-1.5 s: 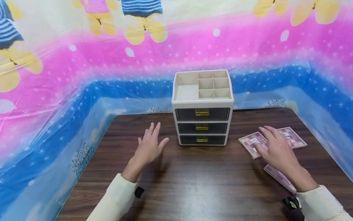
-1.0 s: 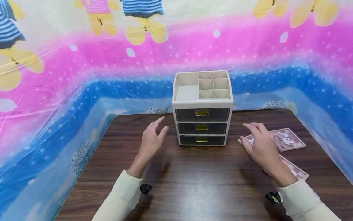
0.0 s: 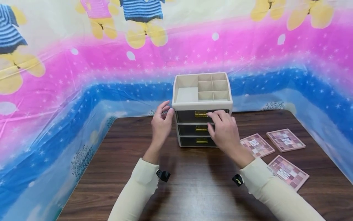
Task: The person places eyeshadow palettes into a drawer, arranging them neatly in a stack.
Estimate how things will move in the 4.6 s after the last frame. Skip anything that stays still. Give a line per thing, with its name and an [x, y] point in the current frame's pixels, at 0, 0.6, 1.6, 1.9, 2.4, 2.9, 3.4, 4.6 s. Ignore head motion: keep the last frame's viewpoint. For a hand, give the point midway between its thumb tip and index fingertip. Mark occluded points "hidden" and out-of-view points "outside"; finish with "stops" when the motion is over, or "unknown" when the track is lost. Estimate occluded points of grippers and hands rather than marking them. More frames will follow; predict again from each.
clear drawer with gold handle: [202, 116] [202, 116] [203, 120] [203, 122] [203, 125] [205, 132] stops
right hand: [203, 118] [195, 114] [196, 121] [196, 124] [195, 130] [197, 140] [212, 144] [269, 167]

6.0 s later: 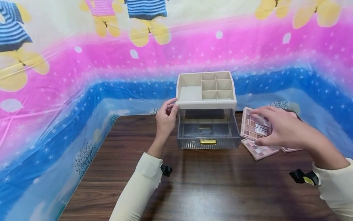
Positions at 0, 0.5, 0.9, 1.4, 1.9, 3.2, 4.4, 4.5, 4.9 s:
pink eyeshadow palette: [258, 125] [225, 120] [215, 121] [214, 130] stops
pink eyeshadow palette: [260, 147] [260, 147] [260, 147] [260, 147] [260, 147] [258, 146] [261, 137] [261, 135] [263, 124]
right hand: [244, 126] [215, 122] [204, 123] [212, 120] [238, 116] [251, 143] [254, 137] [254, 136] [254, 124]

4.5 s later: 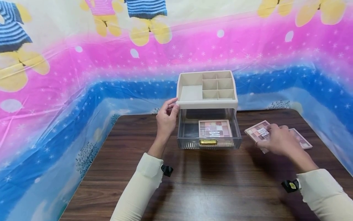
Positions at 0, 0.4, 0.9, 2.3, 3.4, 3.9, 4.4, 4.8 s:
pink eyeshadow palette: [263, 135] [264, 124] [260, 117] [216, 126] stops
right hand: [256, 135] [256, 124] [251, 118] [217, 122] [272, 118] [280, 128] unknown

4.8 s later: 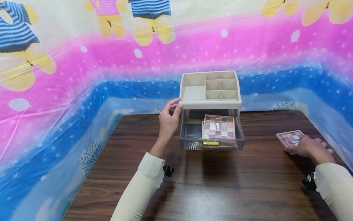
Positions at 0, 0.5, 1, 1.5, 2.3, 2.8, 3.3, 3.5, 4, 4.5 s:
pink eyeshadow palette: [295, 141] [295, 141] [295, 133] [284, 120] [248, 119] [226, 123] [220, 127] stops
right hand: [285, 143] [288, 142] [288, 134] [277, 122] [245, 122] [225, 125] [224, 124] [223, 126] [211, 140] [205, 143]

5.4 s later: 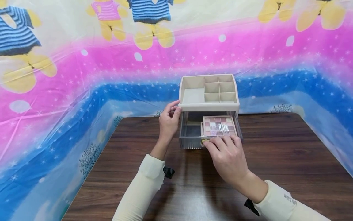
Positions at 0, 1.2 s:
clear drawer with gold handle: [210, 131] [209, 118]
right hand: [202, 140] [200, 118]

